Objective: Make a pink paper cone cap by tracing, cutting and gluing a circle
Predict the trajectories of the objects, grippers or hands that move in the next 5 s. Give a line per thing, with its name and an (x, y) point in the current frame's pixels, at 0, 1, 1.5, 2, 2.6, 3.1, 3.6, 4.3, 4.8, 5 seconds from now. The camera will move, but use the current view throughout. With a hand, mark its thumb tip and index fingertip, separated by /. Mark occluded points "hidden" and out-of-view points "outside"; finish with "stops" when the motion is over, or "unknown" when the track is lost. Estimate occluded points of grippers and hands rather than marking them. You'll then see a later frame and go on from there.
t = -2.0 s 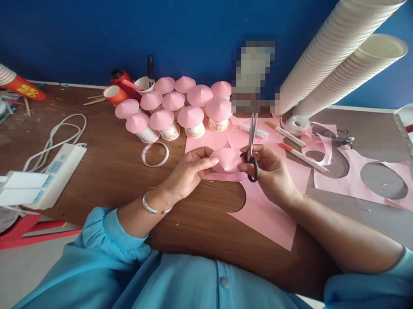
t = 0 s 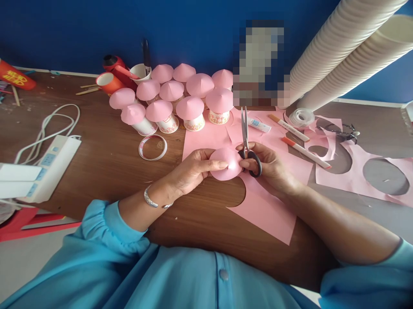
pink paper cone: (225, 164) (228, 160) (219, 151) (223, 156) (225, 155) (221, 154) (215, 151) (208, 153) (219, 147) (219, 147)
black-handled scissors: (246, 147) (247, 148) (256, 140) (247, 143) (251, 144) (274, 154) (281, 154) stops
left hand: (231, 164)/(236, 160) (225, 157)/(218, 164) (215, 139)/(209, 147) (221, 142)/(213, 151) (222, 148)/(216, 154) (218, 145)/(212, 149) (211, 141)/(207, 146) (203, 143)/(202, 150) (217, 135)/(211, 141) (217, 136)/(211, 142)
right hand: (238, 165)/(238, 150) (236, 168)/(238, 151) (242, 156)/(255, 141) (237, 160)/(242, 143) (242, 157)/(247, 144) (287, 161)/(278, 152) unknown

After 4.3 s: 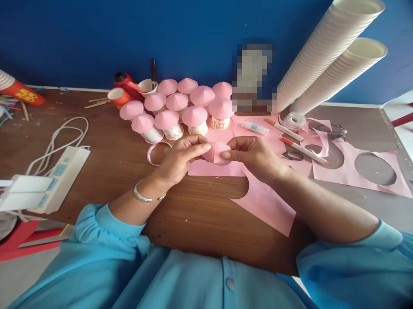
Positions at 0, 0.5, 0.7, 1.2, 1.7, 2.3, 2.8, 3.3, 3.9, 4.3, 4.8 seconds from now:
pink paper cone: (217, 154) (225, 148) (225, 149) (224, 150) (224, 147) (224, 150) (222, 143) (221, 146) (224, 146) (223, 147) (223, 149)
left hand: (213, 144)/(211, 152) (222, 138)/(217, 143) (223, 139)/(217, 144) (225, 140)/(219, 147) (225, 138)/(218, 145) (228, 138)/(221, 145) (220, 129)/(213, 137) (222, 133)/(216, 141) (223, 138)/(221, 144) (232, 142)/(222, 145) (227, 132)/(223, 144)
right hand: (218, 156)/(224, 157) (227, 145)/(230, 152) (227, 146)/(231, 152) (228, 144)/(231, 155) (228, 143)/(229, 151) (228, 140)/(229, 149) (228, 142)/(229, 150) (227, 142)/(227, 151) (228, 145)/(228, 152) (227, 146)/(228, 153) (226, 147)/(230, 156)

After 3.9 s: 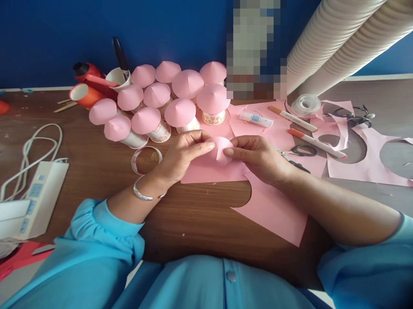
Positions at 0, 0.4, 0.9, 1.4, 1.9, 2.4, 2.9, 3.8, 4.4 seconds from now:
pink paper cone: (218, 151) (217, 153) (218, 156) (217, 157) (223, 149) (228, 148) (218, 155) (218, 156) (219, 164)
left hand: (216, 143)/(214, 149) (227, 149)/(216, 151) (220, 135)/(217, 148) (214, 134)/(215, 143) (190, 117)/(215, 127) (171, 161)/(175, 142) (184, 171)/(186, 160) (219, 149)/(213, 150) (223, 152)/(205, 162)
right hand: (223, 151)/(224, 157) (222, 152)/(224, 158) (221, 154)/(227, 161) (219, 157)/(230, 165) (231, 143)/(232, 152) (235, 142)/(238, 150) (227, 150)/(231, 157) (224, 155)/(226, 158) (217, 163)/(222, 159)

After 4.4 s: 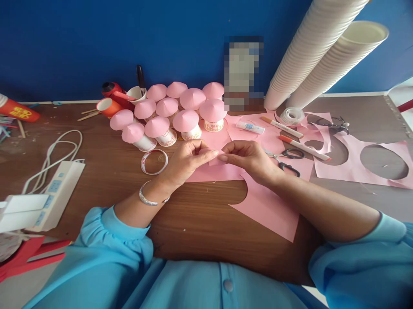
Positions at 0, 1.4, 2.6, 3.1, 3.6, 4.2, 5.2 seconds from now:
left hand: (221, 151)/(206, 160) (223, 150)/(206, 159) (217, 143)/(206, 157) (214, 143)/(207, 155) (217, 146)/(209, 158) stops
right hand: (216, 158)/(221, 158) (217, 152)/(223, 163) (218, 151)/(228, 164) (220, 152)/(229, 165) (218, 154)/(226, 166) (220, 151)/(234, 165) (219, 153)/(225, 164)

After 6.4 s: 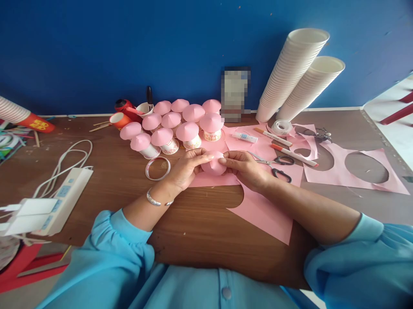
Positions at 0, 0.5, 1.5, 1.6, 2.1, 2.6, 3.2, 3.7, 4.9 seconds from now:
pink paper cone: (214, 163) (195, 167) (200, 176) (201, 176) (204, 168) (208, 162) (210, 164) stops
black-handled scissors: (269, 163) (269, 163) (269, 163) (269, 163) (269, 163) (269, 163) (268, 162) (249, 159) (230, 167)
left hand: (217, 156)/(210, 161) (196, 157)/(194, 158) (196, 169)/(194, 170) (197, 170)/(195, 170) (199, 161)/(197, 160) (203, 155)/(200, 155) (208, 156)/(203, 159) (211, 156)/(201, 160) (212, 156)/(204, 159)
right hand: (218, 160)/(224, 167) (219, 159)/(221, 163) (206, 168)/(210, 171) (204, 167)/(213, 175) (260, 160)/(257, 159) (291, 167)/(282, 161) (285, 167)/(276, 162) (255, 174)/(245, 161) (233, 180)/(226, 175)

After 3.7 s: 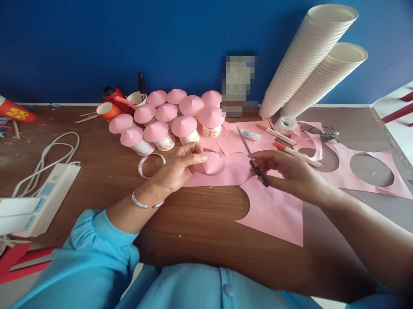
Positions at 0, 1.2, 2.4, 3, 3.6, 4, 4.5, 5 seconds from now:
black-handled scissors: (253, 160) (231, 168) (231, 172) (233, 171) (231, 174) (230, 174) (231, 171) (232, 170)
left hand: (211, 156)/(200, 160) (212, 156)/(203, 158) (210, 161)/(203, 160) (209, 160)/(199, 162) (211, 166)/(203, 165) (212, 166)/(203, 165) (212, 163)/(201, 165) (210, 155)/(202, 158)
right hand: (258, 177)/(248, 162) (235, 184)/(227, 176) (236, 188)/(226, 180) (237, 187)/(228, 175) (235, 191)/(226, 180) (235, 192)/(225, 180) (236, 188)/(226, 179) (235, 184)/(227, 179)

